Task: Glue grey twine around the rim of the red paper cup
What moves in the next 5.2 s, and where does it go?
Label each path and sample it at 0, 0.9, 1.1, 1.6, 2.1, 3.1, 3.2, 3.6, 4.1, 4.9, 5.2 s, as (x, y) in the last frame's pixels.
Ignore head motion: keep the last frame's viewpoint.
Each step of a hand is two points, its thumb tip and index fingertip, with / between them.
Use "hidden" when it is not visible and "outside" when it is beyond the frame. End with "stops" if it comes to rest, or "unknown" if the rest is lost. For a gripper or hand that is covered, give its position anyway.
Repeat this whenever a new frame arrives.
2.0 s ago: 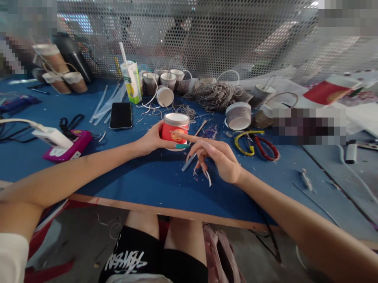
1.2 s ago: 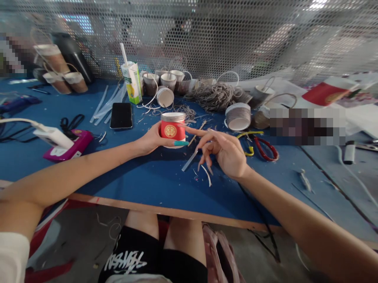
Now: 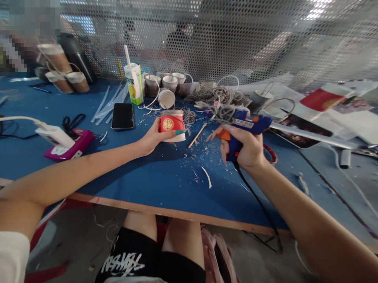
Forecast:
blue hot glue gun: (243, 127) (229, 134) (230, 134) (231, 135) (232, 134) stops
left hand: (179, 131)/(171, 119) (182, 140)/(175, 124) (182, 140)/(174, 125) (182, 140)/(176, 124) (179, 139)/(177, 124) (177, 139)/(180, 124) stops
right hand: (222, 123)/(221, 136) (198, 138)/(214, 152) (197, 137)/(213, 150) (196, 138)/(211, 152) (197, 137)/(214, 152) (198, 136)/(213, 152) (198, 136)/(213, 152) (197, 136)/(212, 152) (197, 136)/(216, 153) stops

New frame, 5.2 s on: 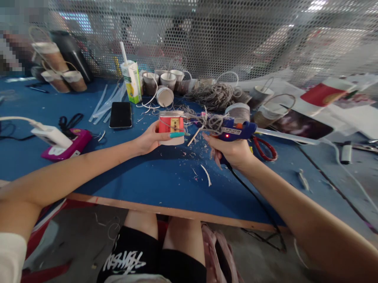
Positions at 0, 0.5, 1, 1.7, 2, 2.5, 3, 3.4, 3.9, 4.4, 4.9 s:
red paper cup with twine rim: (171, 127) (172, 127) (171, 124) (172, 125) (173, 126) (175, 128) (177, 130) (179, 134) (179, 134) (179, 133) (175, 129)
blue hot glue gun: (232, 130) (232, 130) (208, 134) (204, 139) stops
left hand: (176, 136)/(179, 123) (175, 134)/(178, 122) (175, 132)/(175, 119) (177, 132)/(178, 120) (177, 141)/(176, 120) (178, 147)/(180, 125) (181, 147)/(183, 123) (185, 152)/(181, 125) (187, 151)/(175, 128) (187, 150)/(176, 126) (180, 146)/(180, 123)
right hand: (196, 135)/(215, 151) (198, 134)/(215, 149) (197, 144)/(213, 135) (204, 138)/(213, 113) (228, 141)/(203, 145) (214, 132)/(197, 146) (235, 112)/(215, 132) (213, 129)/(201, 145) (199, 146)/(191, 155) (218, 131)/(207, 143) (214, 135)/(199, 145)

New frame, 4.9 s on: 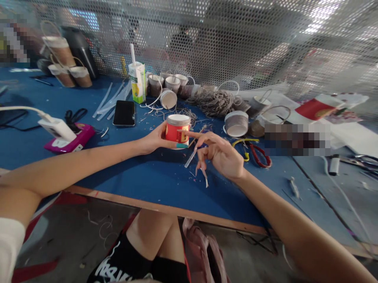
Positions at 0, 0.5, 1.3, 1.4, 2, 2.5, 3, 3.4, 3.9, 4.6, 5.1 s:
blue hot glue gun: (203, 141) (203, 141) (235, 128) (238, 129) (231, 138) (231, 139) (232, 138) stops
left hand: (181, 147)/(182, 125) (179, 141)/(178, 122) (177, 131)/(176, 120) (178, 133)/(178, 122) (182, 139)/(183, 125) (183, 137)/(183, 126) (182, 137)/(183, 125) (181, 141)/(181, 126) stops
right hand: (215, 139)/(200, 147) (209, 130)/(218, 132) (218, 135)/(224, 134) (222, 133)/(225, 136) (217, 139)/(216, 150) (206, 138)/(214, 153) (204, 138)/(213, 153) (206, 138)/(214, 152) (206, 136)/(214, 151) (202, 137)/(213, 152) (202, 137)/(213, 150)

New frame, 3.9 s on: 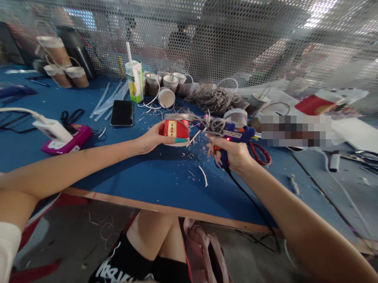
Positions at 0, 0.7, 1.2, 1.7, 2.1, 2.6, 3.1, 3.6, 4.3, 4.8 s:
red paper cup with twine rim: (177, 130) (175, 129) (174, 129) (174, 130) (173, 130) (173, 130) (173, 130) (172, 130) (173, 129) (170, 125)
blue hot glue gun: (232, 135) (232, 135) (231, 135) (232, 135) (231, 135) (231, 135) (231, 135) (231, 134) (231, 134) (221, 138)
left hand: (179, 141)/(179, 124) (178, 141)/(178, 124) (178, 140)/(178, 123) (177, 139)/(178, 123) (176, 141)/(179, 123) (176, 140)/(178, 123) (177, 141)/(179, 125) (175, 139)/(180, 124) (174, 136)/(180, 125) (175, 133)/(174, 122)

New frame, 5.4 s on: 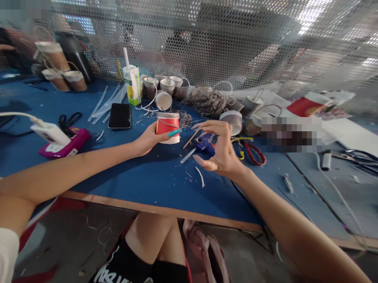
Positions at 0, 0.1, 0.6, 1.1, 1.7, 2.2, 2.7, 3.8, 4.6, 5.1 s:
red paper cup with twine rim: (168, 128) (169, 128) (172, 132) (173, 132) (174, 134) (172, 132) (174, 132) (172, 136) (174, 137) (170, 132)
left hand: (176, 132)/(174, 125) (173, 132)/(174, 126) (178, 140)/(177, 127) (179, 148)/(174, 127) (182, 150)/(173, 129) (181, 147)/(171, 127) (179, 149)/(174, 127) (168, 143)/(182, 132) (169, 144)/(181, 133) (174, 143)/(177, 126)
right hand: (190, 156)/(198, 130) (199, 151)/(197, 142) (200, 145)/(193, 148) (207, 138)/(203, 146) (207, 140)/(202, 149) (210, 137)/(202, 149) (207, 141)/(198, 147) (219, 125)/(208, 142) (215, 125)/(210, 142) (200, 140)/(211, 132)

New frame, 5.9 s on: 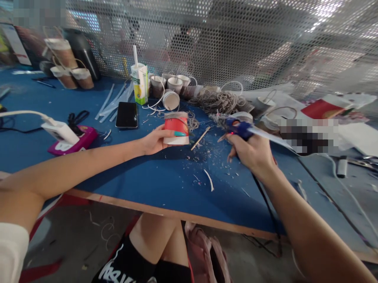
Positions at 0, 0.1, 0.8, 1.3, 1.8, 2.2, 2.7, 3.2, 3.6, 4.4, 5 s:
blue hot glue gun: (239, 129) (248, 130) (235, 142) stops
left hand: (177, 134)/(181, 127) (176, 133)/(182, 127) (182, 139)/(185, 131) (182, 141)/(184, 128) (182, 143)/(181, 127) (180, 141)/(182, 127) stops
right hand: (224, 133)/(228, 143) (228, 127)/(230, 142) (205, 141)/(211, 146) (202, 142)/(209, 149) (203, 142)/(212, 151) (202, 142)/(212, 150) (202, 142)/(213, 152) (202, 142)/(213, 152) (202, 143)/(213, 152) (202, 142)/(215, 150) (203, 142)/(216, 146)

